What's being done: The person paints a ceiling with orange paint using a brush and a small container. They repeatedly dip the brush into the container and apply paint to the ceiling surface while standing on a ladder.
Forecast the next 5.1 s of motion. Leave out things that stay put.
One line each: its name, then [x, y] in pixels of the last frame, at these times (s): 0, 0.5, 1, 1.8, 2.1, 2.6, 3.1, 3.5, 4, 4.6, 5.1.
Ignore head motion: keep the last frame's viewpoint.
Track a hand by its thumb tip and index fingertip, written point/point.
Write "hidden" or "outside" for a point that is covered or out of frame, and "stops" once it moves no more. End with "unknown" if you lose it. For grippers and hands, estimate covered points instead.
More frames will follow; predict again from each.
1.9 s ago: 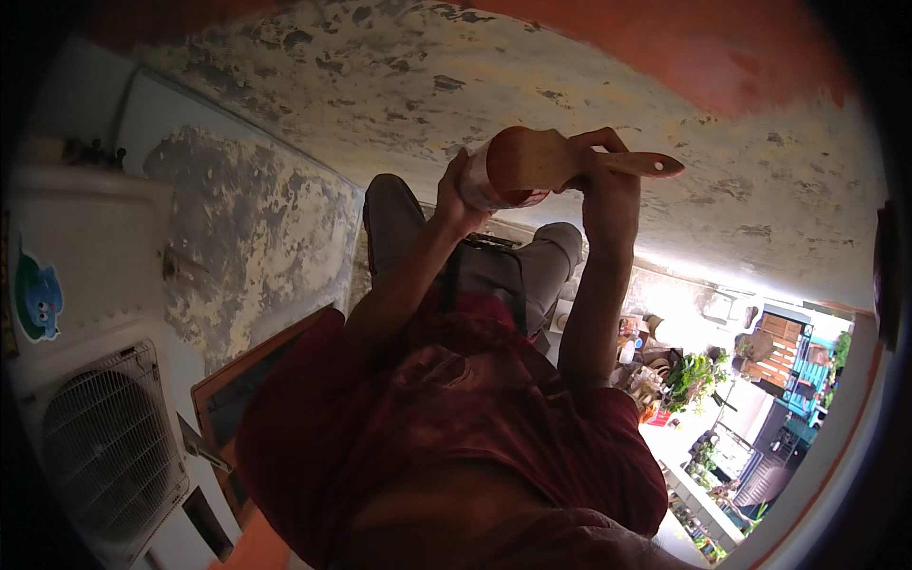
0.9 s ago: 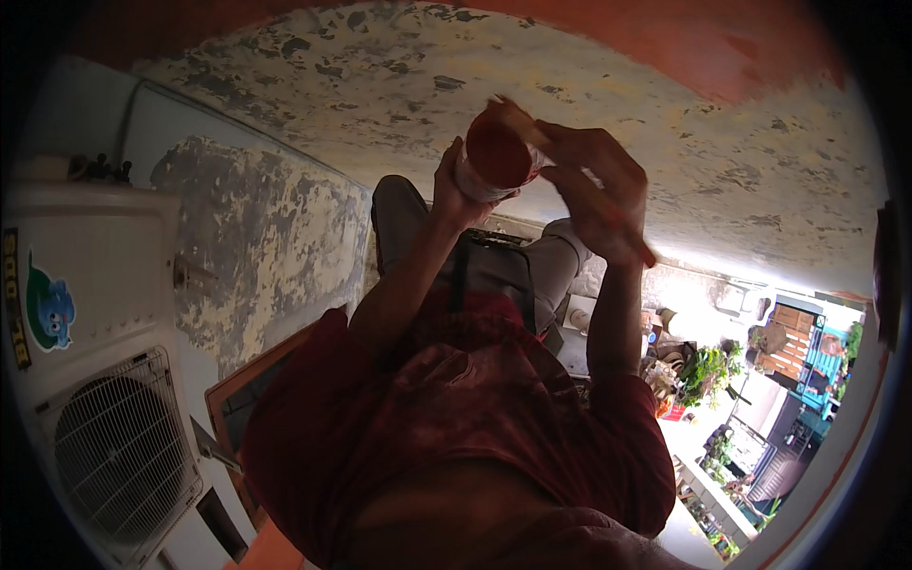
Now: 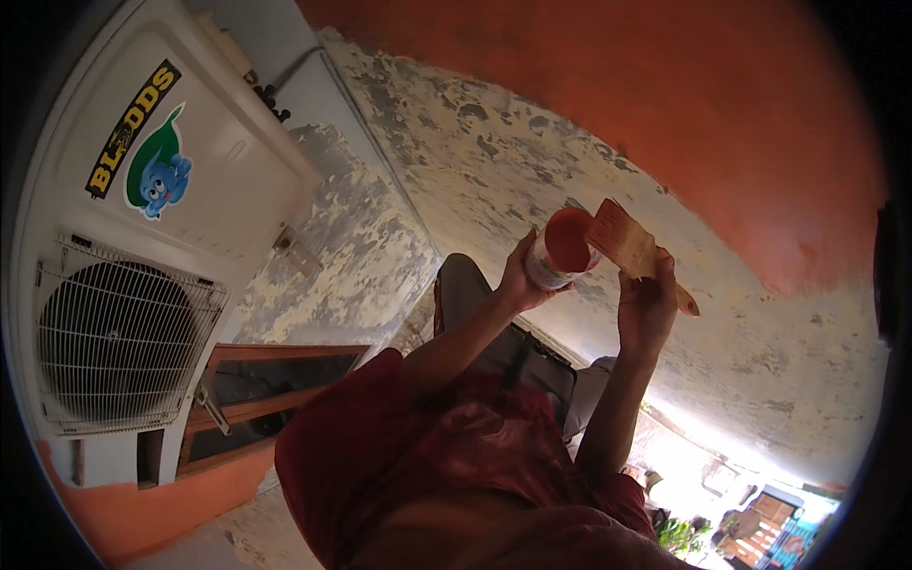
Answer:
small paint container: [561, 249] [447, 196] [379, 212] [367, 220] [365, 221] [361, 220] [358, 231] [350, 227] [349, 225] [350, 224] [361, 224]
wooden paintbrush: [638, 254] [501, 114] [349, 78] [322, 61] [320, 73] [317, 61] [362, 90] [341, 63] [307, 57] [315, 55] [503, 143]
left hand: [529, 231]/[560, 230] [416, 196]/[445, 184] [362, 211]/[384, 196] [349, 219]/[372, 205] [347, 221]/[368, 206] [346, 222]/[366, 208] [343, 233]/[365, 219] [337, 229]/[359, 215] [336, 226]/[357, 211] [337, 228]/[357, 211] [348, 223]/[370, 209]
right hand: [665, 263]/[657, 248] [536, 120]/[528, 107] [349, 89]/[342, 80] [321, 72]/[318, 64] [315, 85]/[315, 71] [317, 75]/[314, 60] [350, 104]/[353, 87] [337, 75]/[340, 58] [311, 70]/[308, 56] [318, 66]/[313, 57] [477, 152]/[491, 145]

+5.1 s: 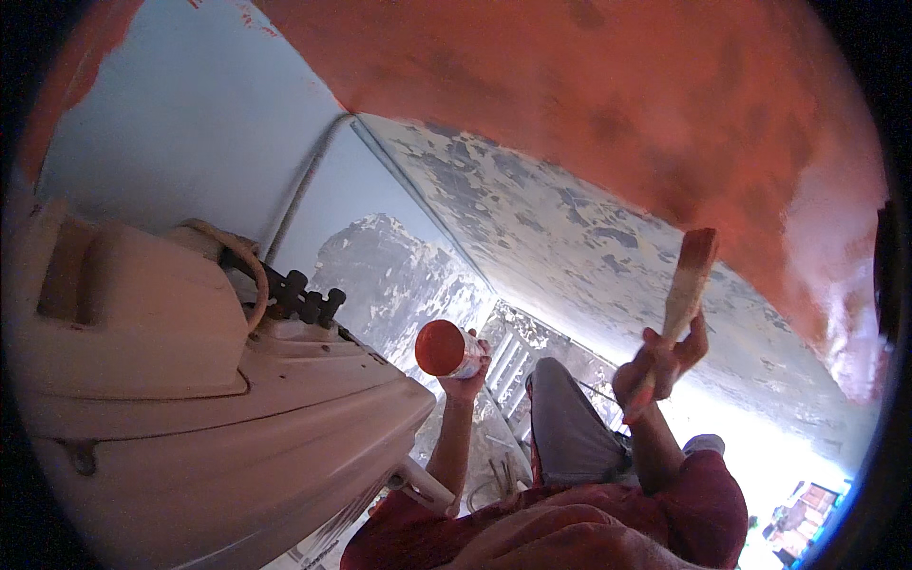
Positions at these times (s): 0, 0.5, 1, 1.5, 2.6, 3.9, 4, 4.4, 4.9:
small paint container: [449, 351] [424, 366] [429, 367] [429, 365] [432, 368] [448, 378] [461, 375] [505, 368] [455, 410]
wooden paintbrush: [675, 316] [379, 154] [515, 231] [366, 137] [331, 117] [573, 257] [686, 294] [823, 412] [511, 209]
left hand: [432, 351]/[456, 329] [412, 375]/[430, 352] [419, 373]/[437, 349] [417, 377]/[433, 352] [417, 375]/[436, 352] [441, 380]/[465, 360] [449, 379]/[476, 359] [489, 375]/[523, 353] [441, 415]/[471, 392]
right hand: [639, 325]/[660, 318] [352, 205]/[353, 170] [477, 238]/[479, 230] [365, 151]/[356, 137] [336, 133]/[325, 121] [558, 279]/[561, 253] [663, 315]/[674, 297] [812, 404]/[822, 395] [489, 236]/[485, 213]

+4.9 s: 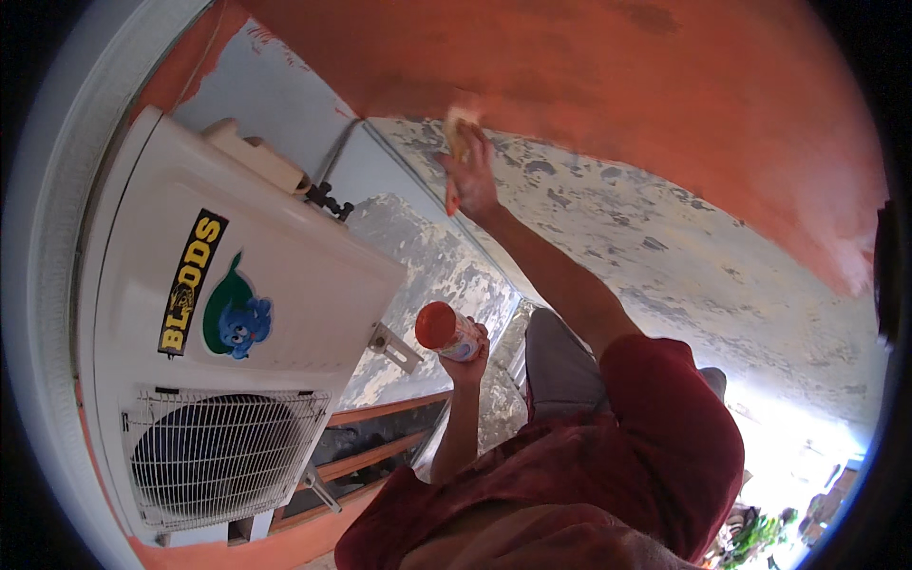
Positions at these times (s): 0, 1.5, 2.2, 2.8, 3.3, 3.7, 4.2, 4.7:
small paint container: [447, 332] [547, 282] [557, 285] [538, 289] [533, 299] [601, 312] [662, 317] [680, 324]
wooden paintbrush: [456, 154] [803, 302] [724, 281] [795, 296] [654, 235] [711, 306] [765, 329] [781, 345]
left hand: [436, 336]/[460, 316] [545, 286]/[570, 268] [551, 293]/[580, 274] [524, 294]/[555, 279] [516, 301]/[545, 282] [580, 303]/[612, 295] [638, 301]/[668, 299] [659, 295]/[694, 297]
right hand: [446, 174]/[438, 157] [792, 319]/[795, 310] [725, 295]/[725, 281] [786, 285]/[797, 278] [668, 233]/[667, 214] [734, 303]/[730, 302] [769, 335]/[772, 320] [782, 334]/[778, 330]

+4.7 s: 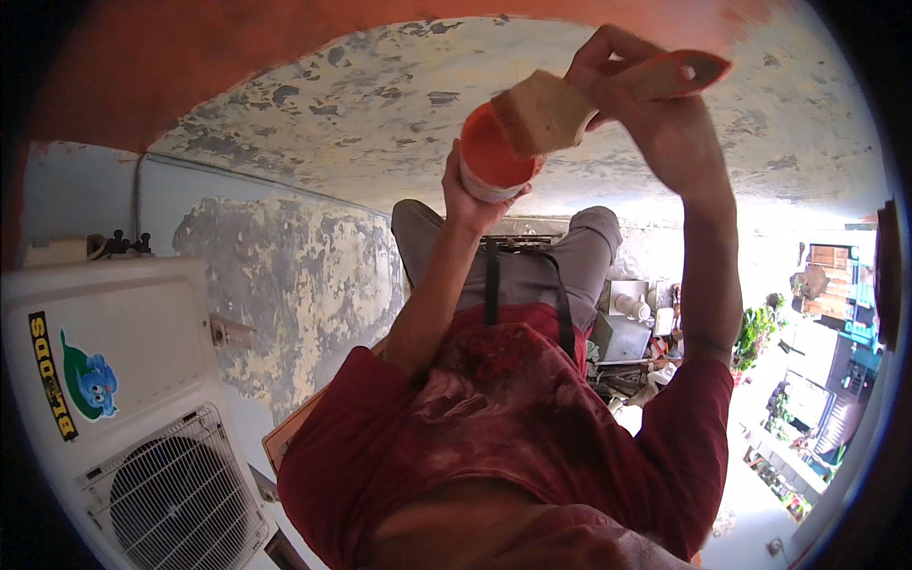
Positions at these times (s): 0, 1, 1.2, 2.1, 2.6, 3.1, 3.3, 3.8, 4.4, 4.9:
small paint container: [497, 157] [504, 172] [509, 174] [504, 173] [504, 173] [507, 168] [502, 171] [485, 169] [453, 171] [442, 169]
wooden paintbrush: [598, 97] [543, 133] [563, 137] [569, 173] [551, 182] [590, 156] [573, 157] [557, 157] [536, 150] [545, 129]
left hand: [454, 140]/[497, 122] [452, 155]/[493, 138] [457, 156]/[498, 139] [457, 162]/[500, 144] [465, 158]/[507, 141] [460, 153]/[504, 136] [462, 155]/[500, 140] [442, 158]/[476, 141] [412, 167]/[448, 144] [399, 167]/[429, 146]
right hand: [585, 80]/[583, 84] [522, 127]/[531, 126] [552, 119]/[553, 126] [567, 192]/[558, 169] [556, 215]/[535, 184] [598, 146]/[589, 144] [588, 144]/[580, 141] [575, 155]/[561, 141] [549, 133]/[539, 130] [557, 111]/[547, 109]

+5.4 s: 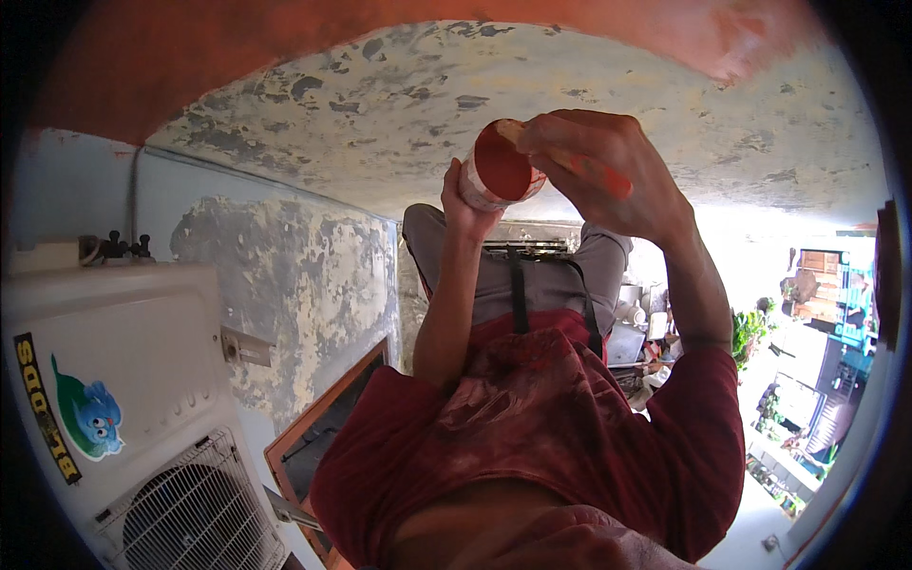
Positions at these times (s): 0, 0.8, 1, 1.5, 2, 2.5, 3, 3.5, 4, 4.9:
small paint container: [502, 168] [450, 154] [432, 152] [368, 164] [322, 191] [331, 183] [289, 213] [322, 167] [288, 184] [284, 177]
wooden paintbrush: [556, 152] [526, 128] [503, 122] [431, 97] [423, 90] [586, 107] [480, 82] [611, 103] [688, 121] [731, 153]
left hand: [450, 160]/[485, 141] [413, 156]/[446, 136] [398, 158]/[432, 135] [346, 173]/[376, 148] [308, 199]/[333, 170] [318, 192]/[341, 163] [284, 220]/[307, 187] [318, 177]/[339, 144] [285, 195]/[301, 160] [282, 188]/[294, 153]
right hand: [545, 157]/[538, 144] [557, 129]/[531, 118] [535, 121]/[506, 104] [433, 109]/[437, 67] [429, 101]/[428, 64] [559, 107]/[587, 87] [473, 105]/[480, 72] [588, 105]/[613, 84] [670, 126]/[682, 112] [723, 143]/[735, 142]

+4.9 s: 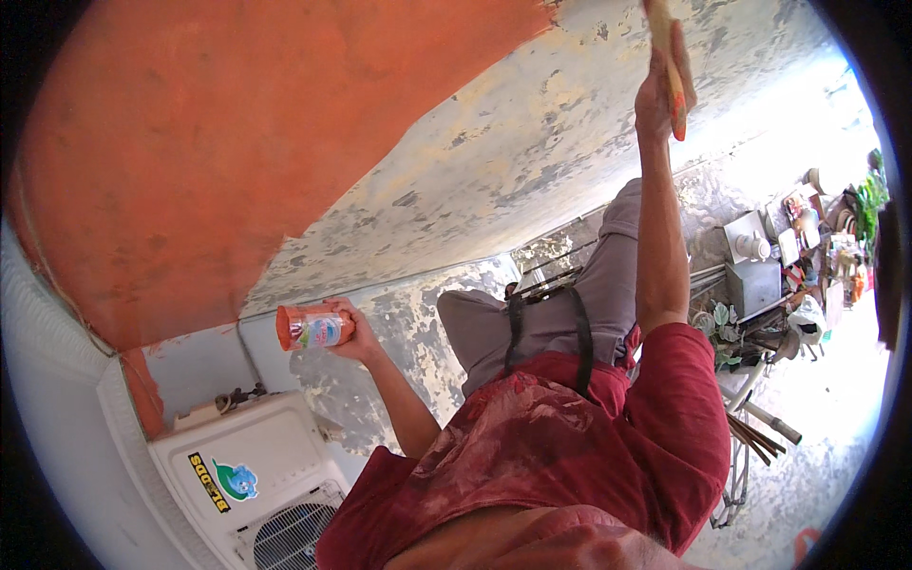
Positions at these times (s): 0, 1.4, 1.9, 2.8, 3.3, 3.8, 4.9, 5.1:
small paint container: [315, 326] [342, 350] [350, 343] [349, 348] [352, 350] [349, 338] [326, 326] [337, 330]
wooden paintbrush: [665, 54] [317, 282] [392, 211] [362, 225] [292, 304] [431, 173] [663, 78] [540, 96]
left hand: [316, 334]/[315, 308] [341, 357]/[341, 335] [347, 350]/[349, 328] [347, 356]/[348, 334] [350, 357]/[350, 336] [348, 341]/[352, 316] [328, 335]/[327, 308] [337, 340]/[339, 310]
right hand: [644, 51]/[659, 33] [321, 293]/[301, 278] [391, 229]/[388, 205] [369, 248]/[365, 233] [300, 321]/[281, 298] [435, 188]/[437, 188] [643, 76]/[652, 55] [535, 108]/[552, 79]

